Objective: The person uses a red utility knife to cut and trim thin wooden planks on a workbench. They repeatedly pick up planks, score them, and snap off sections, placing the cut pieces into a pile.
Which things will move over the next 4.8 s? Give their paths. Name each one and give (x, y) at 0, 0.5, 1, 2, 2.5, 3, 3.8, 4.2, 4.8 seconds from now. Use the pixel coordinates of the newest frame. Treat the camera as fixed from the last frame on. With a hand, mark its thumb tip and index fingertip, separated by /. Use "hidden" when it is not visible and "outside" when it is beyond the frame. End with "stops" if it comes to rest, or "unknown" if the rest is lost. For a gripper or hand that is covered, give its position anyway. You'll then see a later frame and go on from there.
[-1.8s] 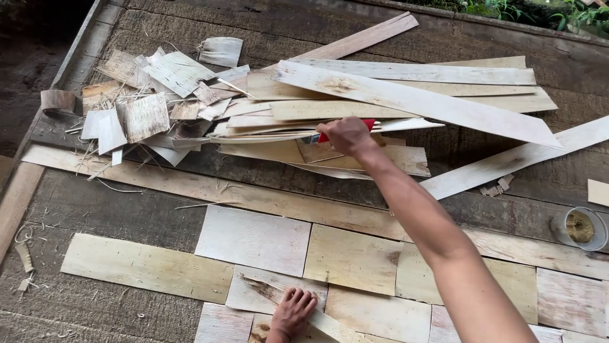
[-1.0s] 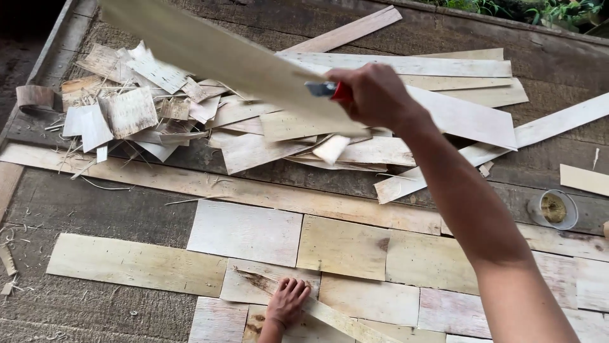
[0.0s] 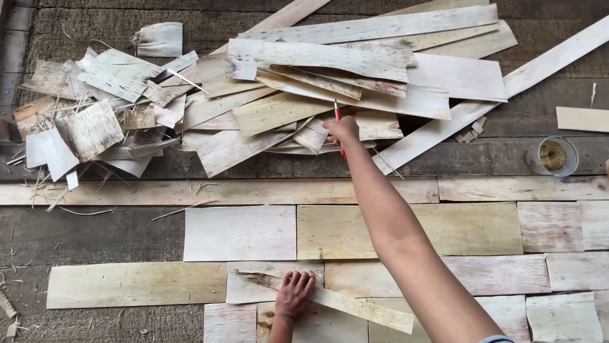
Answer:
red utility knife: (340, 127) (334, 129) (332, 133) (334, 176) (339, 186) (391, 222) (464, 170) (349, 181) (337, 234)
whitish veneer piece with brown rounded end: (245, 148) (245, 148) (245, 148) (245, 148) (245, 148) (245, 148) (245, 148) (245, 148) (284, 248)
pale veneer strip with split end: (312, 135) (309, 132) (309, 138) (312, 175) (311, 183) (335, 216) (365, 127) (338, 106) (338, 106)
brown mottled veneer piece: hidden hidden hidden (340, 143) (347, 150) (368, 187) (436, 118) (351, 112) (351, 112)
right hand: (323, 125)/(335, 126) (319, 120)/(325, 121) (314, 124)/(323, 123) (315, 157)/(327, 172) (321, 172)/(322, 175) (365, 212)/(368, 204) (432, 153)/(442, 151) (330, 158)/(332, 170) (322, 220)/(332, 226)

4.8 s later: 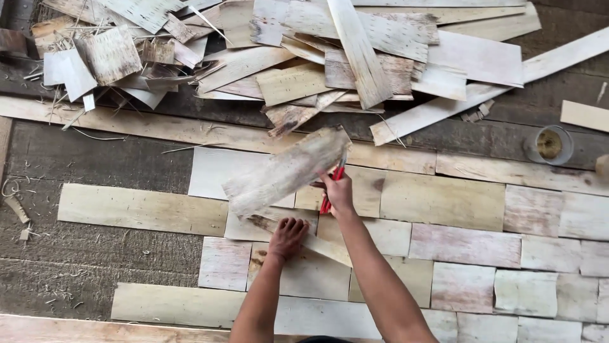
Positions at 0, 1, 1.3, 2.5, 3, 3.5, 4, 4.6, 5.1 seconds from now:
red utility knife: (333, 187) (365, 92) (331, 102) (343, 189) (353, 228) (334, 168) (300, 282) (367, 163) (396, 68)
narrow veneer strip with dark pointed end: (314, 242) (299, 234) (298, 233) (299, 234) (291, 233) (291, 229) (288, 235) (288, 232) (286, 219)
short veneer piece with dark stain: hidden hidden hidden (256, 143) (244, 189) (175, 115) (149, 230) (238, 84) (313, 28)
long yellowish veneer plank: (293, 84) (293, 84) (293, 84) (347, 133) (349, 186) (284, 197) (276, 318) (392, 186) (415, 23)
whitish veneer piece with brown rounded end: (287, 171) (316, 13) outside stops
left hand: (299, 240)/(306, 224) (283, 232)/(288, 219) (282, 229)/(289, 217) (286, 233)/(289, 221) (284, 230)/(286, 230) (286, 230)/(289, 223) (266, 238)/(273, 225) (275, 231)/(283, 226) (274, 219)/(283, 207)
right hand: (321, 172)/(329, 179) (350, 68)/(354, 74) (313, 89)/(318, 98) (331, 171)/(343, 177) (335, 211)/(346, 217) (310, 151)/(325, 161) (276, 264)/(285, 276) (345, 141)/(356, 154) (385, 43)/(392, 58)

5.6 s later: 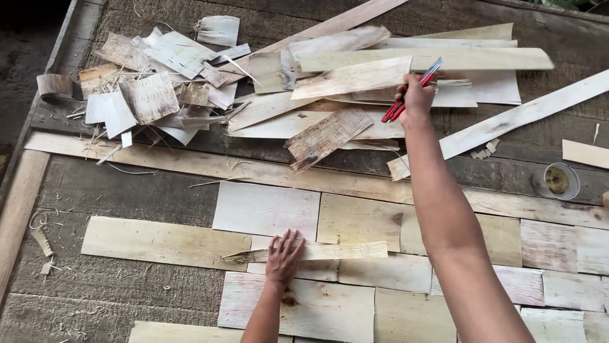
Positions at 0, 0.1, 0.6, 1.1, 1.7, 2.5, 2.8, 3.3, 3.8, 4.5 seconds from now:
red utility knife: (411, 92) (417, 91) (361, 162) (335, 162) (367, 151) (393, 133) (407, 119) (522, 126) (544, 266) outside
narrow veneer strip with dark pointed end: (308, 252) (308, 253) (307, 254) (308, 254) (307, 255) (308, 255) (308, 255) (310, 253) (281, 215) (300, 317)
long pale veneer plank with a knot: (309, 123) (309, 123) (309, 123) (309, 123) (309, 123) (353, 111) (369, 93) (508, 85) (573, 270) outside
short veneer piece with dark stain: (352, 78) (357, 76) (310, 139) (285, 138) (337, 94) (372, 83) (387, 56) (549, 60) (584, 166) (399, 265)
left hand: (292, 254)/(305, 237) (293, 254)/(305, 237) (292, 256)/(304, 239) (297, 255)/(305, 239) (295, 254)/(305, 239) (294, 256)/(304, 239) (296, 257)/(304, 239) (297, 255)/(305, 240) (257, 252)/(259, 232) (278, 341)/(284, 320)
right hand: (404, 78)/(407, 79) (415, 75)/(415, 75) (349, 150)/(354, 152) (324, 147)/(332, 152) (364, 129)/(365, 137) (389, 114)/(385, 122) (405, 94)/(404, 100) (537, 99)/(532, 102) (562, 241)/(555, 250) (427, 326)/(430, 327)

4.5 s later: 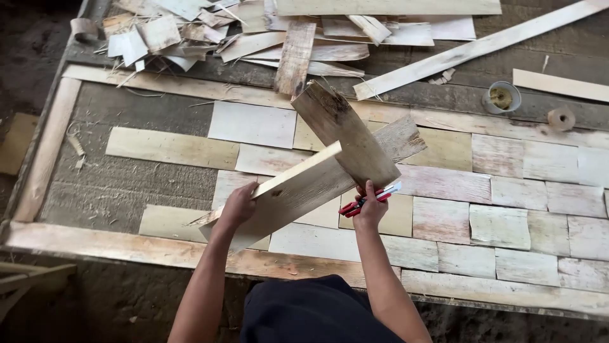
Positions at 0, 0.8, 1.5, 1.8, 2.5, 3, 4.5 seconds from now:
red utility knife: (369, 200) (385, 227) (297, 247) (278, 246) (290, 241) (218, 232) (143, 229)
narrow veneer strip with dark pointed end: (271, 184) (255, 208) (208, 197) (227, 195) (195, 142) (86, 195) (58, 203)
long pale veneer plank with a knot: (314, 186) (274, 213) (201, 212) (233, 215) (278, 202) stops
short veneer piece with dark stain: (345, 135) (388, 142) (343, 168) (310, 170) (293, 169) (199, 205) (145, 213)
left hand: (253, 199)/(259, 187) (234, 222)/(243, 210) (195, 195)/(206, 192) (216, 197)/(230, 193) (181, 179)/(184, 171) (98, 215)/(104, 205) (56, 213)/(63, 205)
right hand: (367, 180)/(372, 186) (395, 208)/(392, 206) (305, 227)/(307, 227) (282, 227)/(290, 228) (286, 223)/(294, 222) (207, 222)/(212, 220) (131, 224)/(139, 217)

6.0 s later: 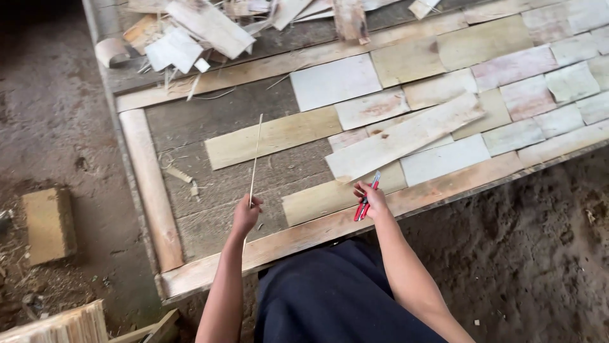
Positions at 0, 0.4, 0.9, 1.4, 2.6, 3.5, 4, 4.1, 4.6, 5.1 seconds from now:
red utility knife: (366, 197) (421, 177) (436, 157) (434, 155) (424, 142) (292, 177) (213, 180) (202, 180) (188, 175) (196, 174)
narrow veneer strip with dark pointed end: (255, 171) (315, 154) (332, 141) (335, 139) (300, 157) (222, 196) (105, 245) (104, 245) (114, 226) (114, 224)
long pale veneer plank with a knot: (405, 137) (405, 137) (415, 133) (411, 134) (406, 111) (250, 140) (118, 231) (117, 230) (122, 217) (123, 215)
left hand: (256, 207)/(260, 204) (320, 187)/(311, 182) (343, 175)/(333, 173) (346, 177)/(334, 171) (286, 185)/(293, 180) (230, 207)/(233, 206) (106, 270)/(111, 252) (104, 269)/(110, 252) (110, 251)/(117, 235) (112, 253)/(114, 236)
right hand: (358, 181)/(357, 183) (410, 164)/(412, 163) (426, 143)/(428, 148) (426, 144)/(427, 144) (416, 129)/(419, 124) (270, 174)/(272, 172) (211, 193)/(211, 182) (201, 197)/(198, 179) (190, 188)/(189, 181) (198, 182)/(198, 181)

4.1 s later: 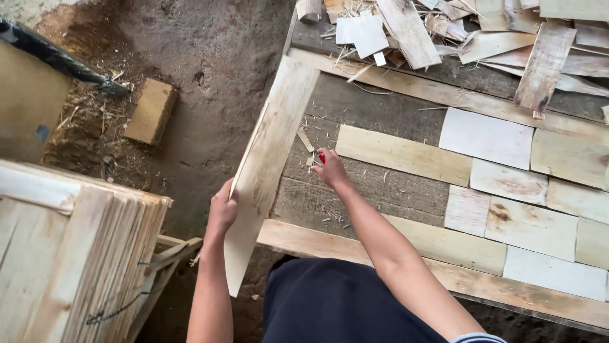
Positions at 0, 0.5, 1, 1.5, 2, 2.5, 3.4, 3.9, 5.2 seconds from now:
red utility knife: (321, 157) (311, 146) (315, 148) (444, 193) (389, 200) (376, 194) (380, 196) (386, 222) (433, 208)
narrow veneer strip with dark pointed end: (241, 170) (246, 157) (247, 154) (284, 159) (305, 153) (321, 128) (302, 131) (285, 151) (282, 140)
long pale veneer plank with a knot: (269, 167) (266, 156) (268, 155) (303, 166) (346, 147) (354, 132) (385, 154) (402, 189) (423, 153)
small veneer scrap: (305, 140) (306, 145) (306, 149) (454, 171) (505, 203) stops
left hand: (233, 191)/(239, 178) (235, 176)/(243, 165) (234, 178)/(241, 164) (261, 176)/(273, 164) (294, 166)/(309, 154) (307, 161)/(309, 163) (281, 160)/(287, 153) (278, 181)/(282, 181) (282, 181)/(288, 178)
right hand: (311, 170)/(317, 153) (307, 157)/(309, 151) (314, 155)/(313, 154) (449, 169)/(448, 176) (378, 181)/(375, 177) (357, 177)/(359, 171) (374, 178)/(378, 186) (380, 202)/(385, 209) (428, 190)/(427, 193)

